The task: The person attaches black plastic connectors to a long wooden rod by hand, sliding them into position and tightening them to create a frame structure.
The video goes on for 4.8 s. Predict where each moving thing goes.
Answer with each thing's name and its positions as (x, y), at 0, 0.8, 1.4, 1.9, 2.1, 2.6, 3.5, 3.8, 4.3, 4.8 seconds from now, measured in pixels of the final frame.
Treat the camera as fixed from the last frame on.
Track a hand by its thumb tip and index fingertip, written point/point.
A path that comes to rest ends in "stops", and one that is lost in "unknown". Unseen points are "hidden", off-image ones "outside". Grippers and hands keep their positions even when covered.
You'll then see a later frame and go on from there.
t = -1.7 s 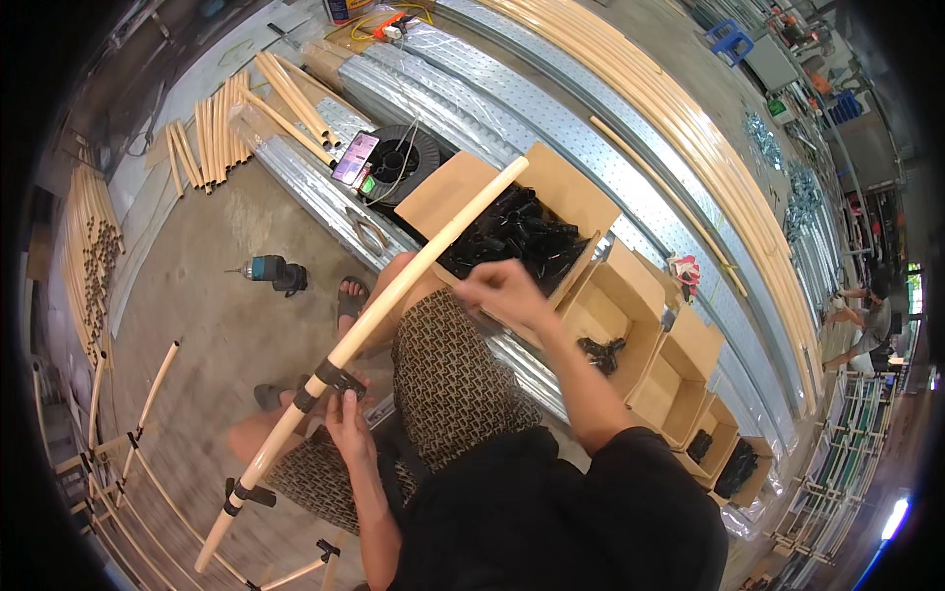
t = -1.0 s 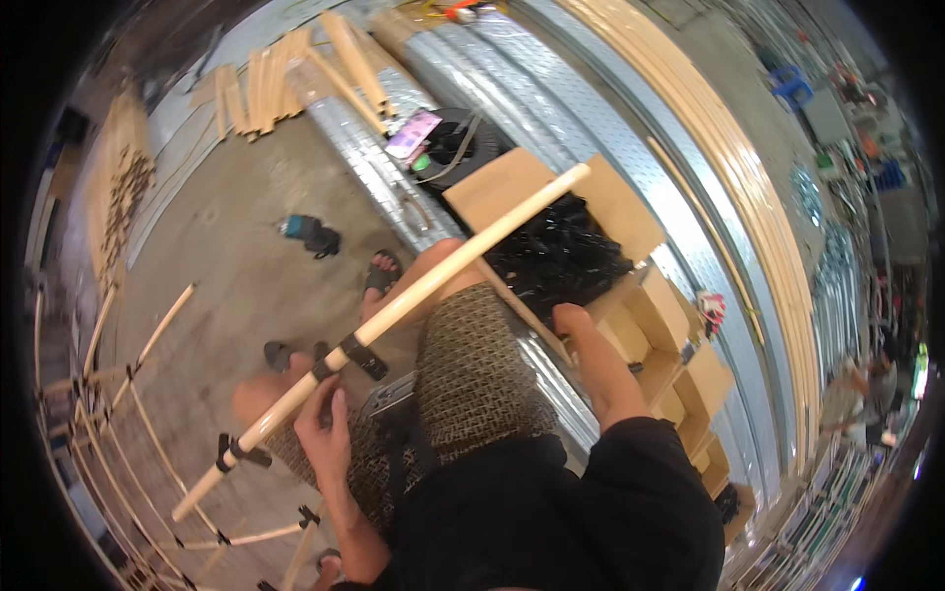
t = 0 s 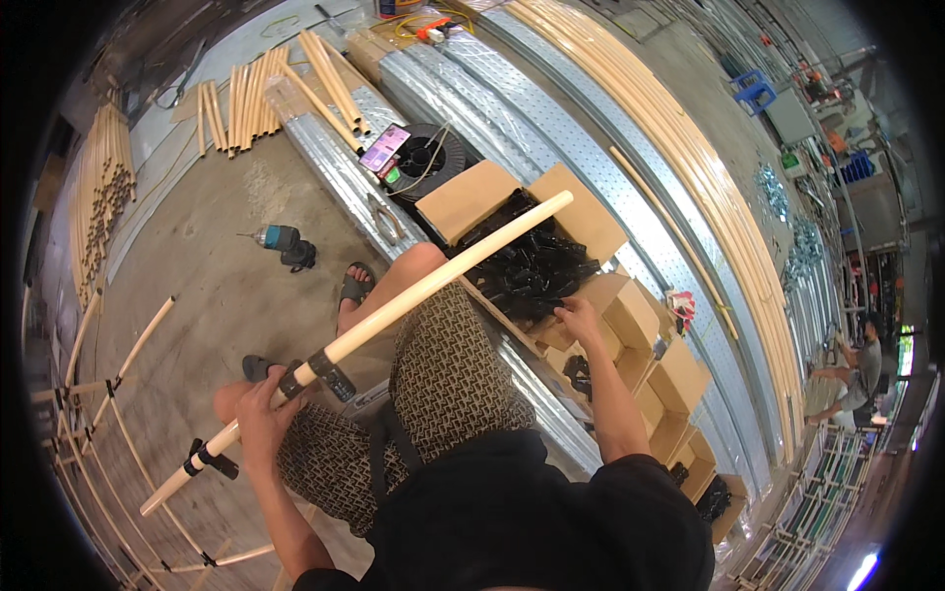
long wooden rod with black fittings: (340, 349) (346, 355) (364, 325) (343, 361) stops
black plastic connector: hidden hidden (517, 306) (476, 343) (429, 357) (398, 357) (406, 356) (403, 357) stops
left hand: (296, 398)/(283, 370) (301, 411)/(276, 371) (298, 386)/(272, 356) (453, 373)/(453, 352) (428, 372)/(434, 359) (413, 381)/(407, 360) (401, 385)/(392, 373) (398, 383)/(389, 374) (385, 380)/(385, 383) (390, 383)/(385, 377)
right hand: (557, 311)/(561, 301) (516, 314)/(520, 309) (514, 311)/(518, 308) (488, 365)/(494, 333) (449, 377)/(447, 343) (419, 360)/(422, 347) (420, 355)/(418, 354) (417, 358)/(416, 355) stops

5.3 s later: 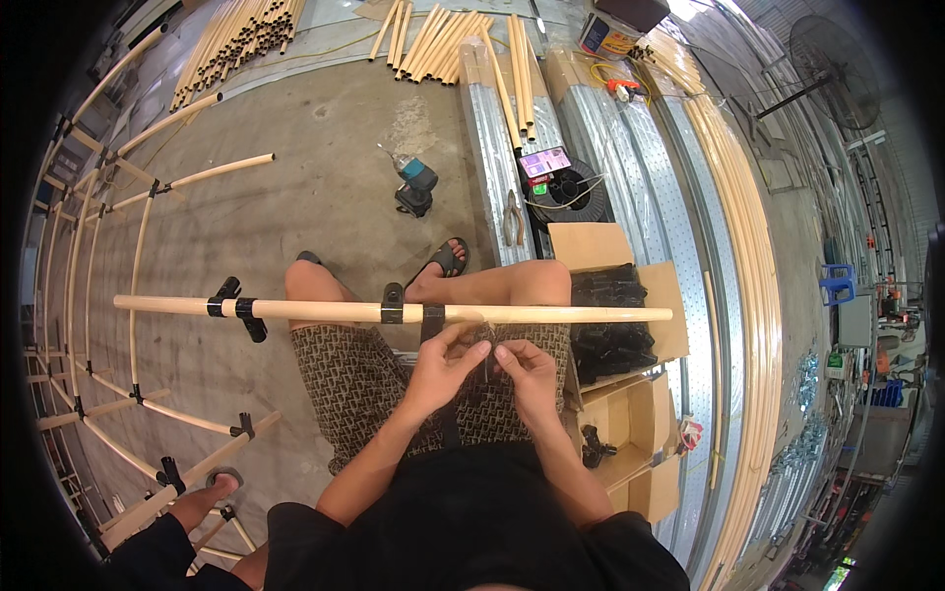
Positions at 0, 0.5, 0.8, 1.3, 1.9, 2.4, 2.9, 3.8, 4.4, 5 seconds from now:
black plastic connector: (487, 346) (481, 359) (490, 351) (490, 356) (490, 352) (490, 349) (490, 350) (497, 348) (513, 351) (513, 356)
left hand: (485, 348)/(480, 327) (476, 338)/(476, 336) (472, 356)/(466, 328) (475, 370)/(478, 343) (473, 352)/(482, 341) (486, 346)/(491, 339) (475, 348)/(485, 336) (485, 346)/(494, 338) (508, 355)/(518, 351) (506, 356)/(513, 356)
right hand: (498, 351)/(496, 347) (480, 385)/(488, 345) (501, 359)/(495, 362) (496, 369)/(501, 341) (483, 366)/(503, 337) (482, 363)/(504, 337) (482, 360)/(502, 334) (489, 360)/(509, 333) (504, 362)/(524, 336) (506, 363)/(526, 341)

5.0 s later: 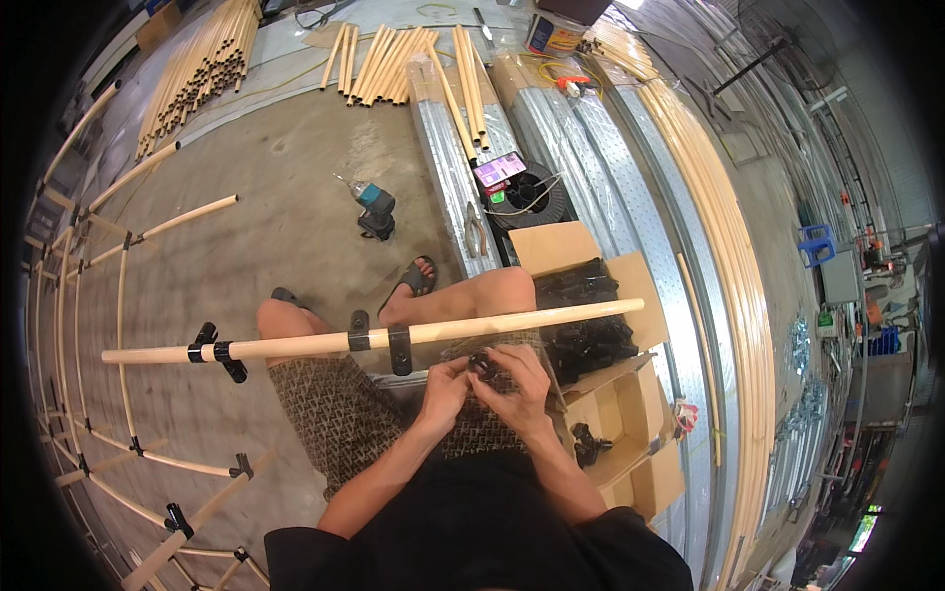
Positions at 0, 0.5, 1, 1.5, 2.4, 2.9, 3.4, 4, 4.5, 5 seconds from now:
long wooden rod with black fittings: (387, 337) (409, 334) (416, 335) (416, 337) (413, 338) (415, 338) (392, 335) (358, 293) (357, 275) (354, 268)
black plastic connector: (484, 366) (668, 310) (652, 299) (650, 300) (643, 299) (641, 298) (622, 252) (536, 166) (477, 154) (469, 148)
left hand: (478, 367)/(486, 366) (449, 339)/(449, 327) (465, 339)/(463, 318) (467, 341)/(467, 320) (468, 343)/(467, 324) (470, 342)/(468, 324) (442, 327)/(432, 308) (363, 284)/(350, 269) (327, 277)/(318, 262) (325, 267)/(316, 255)
right hand: (477, 375)/(491, 350) (665, 304)/(675, 303) (652, 290)/(658, 292) (644, 294)/(651, 293) (639, 293)/(644, 298) (639, 293)/(644, 296) (618, 246)/(624, 250) (534, 213)/(537, 217) (513, 204)/(523, 181) (517, 203)/(521, 180)

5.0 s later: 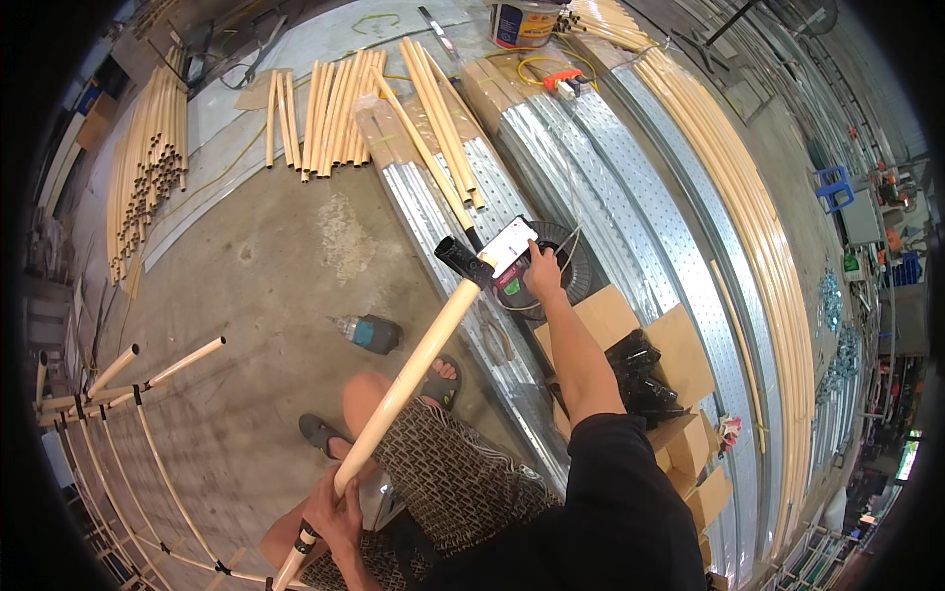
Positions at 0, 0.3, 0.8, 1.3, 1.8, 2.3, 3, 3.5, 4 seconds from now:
long wooden rod with black fittings: (375, 428) (379, 428) (377, 454) (388, 491) (398, 488) (394, 481) (377, 505) (373, 494) (380, 493)
black plastic connector: (464, 262) (473, 258) (528, 253) (601, 259) (640, 284) (613, 308) (610, 337) (606, 364) (597, 377)
left hand: (351, 481)/(336, 469) (354, 478)/(337, 467) (383, 467)/(362, 456) (441, 464)/(416, 453) (426, 491)/(403, 467) (417, 475)/(403, 470) (385, 509)/(370, 505) (393, 494)/(379, 491) (514, 440)/(495, 430)
right hand: (533, 270)/(532, 239) (534, 276)/(539, 245) (563, 260)/(568, 249) (584, 274)/(612, 261) (633, 292)/(647, 282) (604, 316)/(619, 305) (598, 346)/(613, 334) (587, 368)/(598, 358) (580, 382)/(595, 369)

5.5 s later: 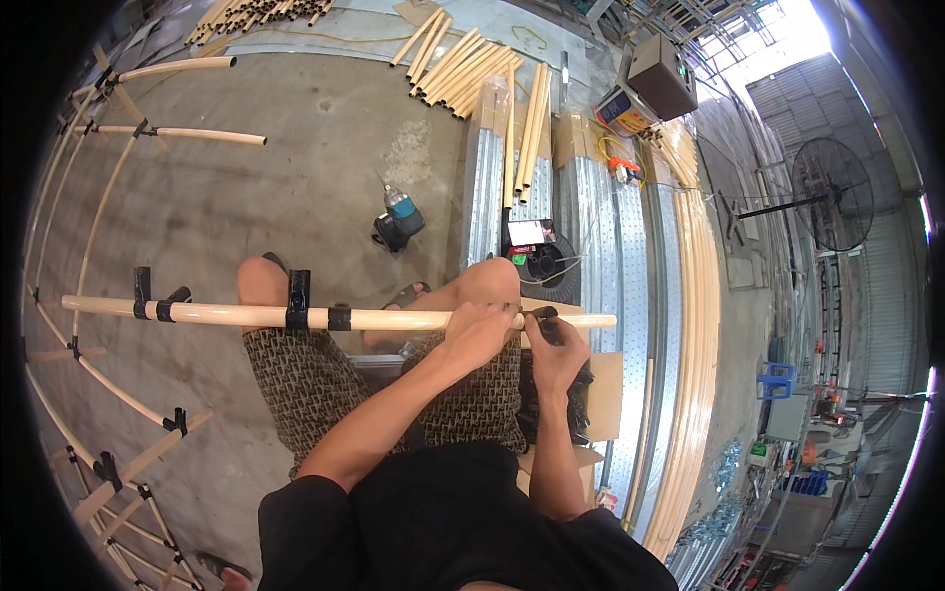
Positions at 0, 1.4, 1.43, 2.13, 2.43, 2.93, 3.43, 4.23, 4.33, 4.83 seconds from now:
long wooden rod with black fittings: (351, 319) (347, 325) (347, 324) (348, 324) (344, 324) (347, 326) (405, 329) (451, 316) (449, 310) (450, 307)
black plastic connector: (537, 318) (521, 312) (521, 312) (516, 315) (517, 316) (516, 318) (504, 308) (513, 316) (518, 312) (521, 318)
left hand: (510, 330)/(509, 314) (499, 338)/(501, 316) (499, 338)/(501, 316) (498, 341)/(498, 318) (496, 342)/(497, 319) (494, 345)/(495, 322) (505, 335)/(501, 312) (528, 297)/(511, 307) stops
right hand: (533, 320)/(546, 319) (517, 304)/(537, 312) (517, 304)/(536, 311) (507, 303)/(529, 314) (526, 317)/(527, 318) (522, 312)/(517, 300) (507, 310)/(503, 298) (521, 318)/(529, 311) (521, 320)/(531, 319) (514, 330)/(527, 326)

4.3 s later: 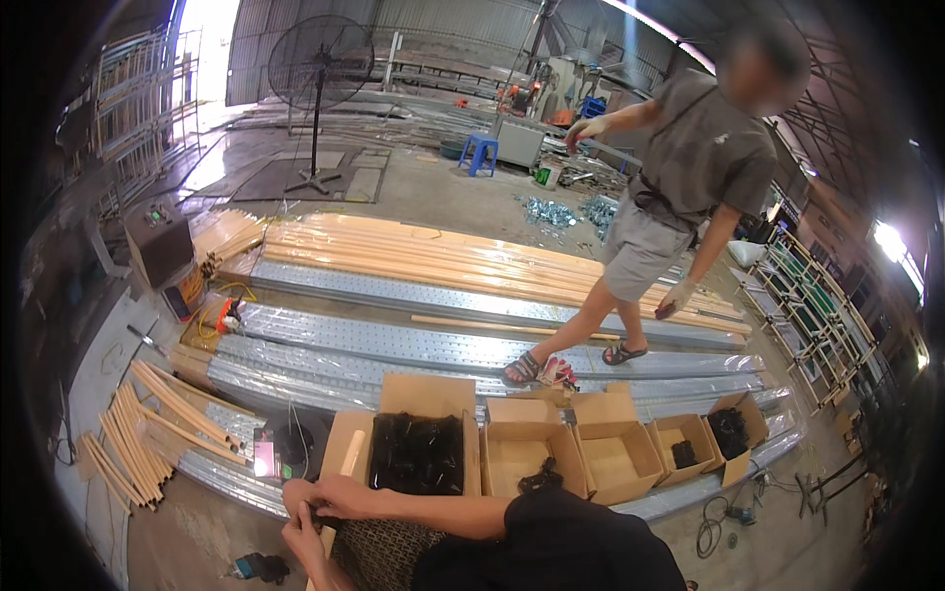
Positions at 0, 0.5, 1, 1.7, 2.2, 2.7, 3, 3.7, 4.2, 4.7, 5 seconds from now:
long wooden rod with black fittings: (317, 569) (317, 565) (317, 569) (357, 561) (385, 565) (385, 581) (388, 584) outside (379, 589) outside outside
black plastic connector: (317, 513) (325, 509) (330, 509) (377, 512) (402, 528) (409, 541) (418, 545) stops
left hand: (301, 502)/(313, 513) (307, 502)/(317, 512) (311, 503)/(322, 515) (360, 501)/(368, 512) (389, 514)/(397, 527) (396, 528)/(402, 541) (406, 531)/(410, 543) (409, 529)/(414, 539) stops
right hand: (323, 514)/(323, 504) (332, 520)/(329, 509) (335, 522)/(332, 511) (378, 521)/(386, 513) (410, 538)/(412, 529) (414, 554)/(418, 542) (423, 552)/(428, 547) (427, 551)/(434, 546) (427, 549)/(435, 543) (443, 547)/(445, 541) (628, 454)/(622, 465)

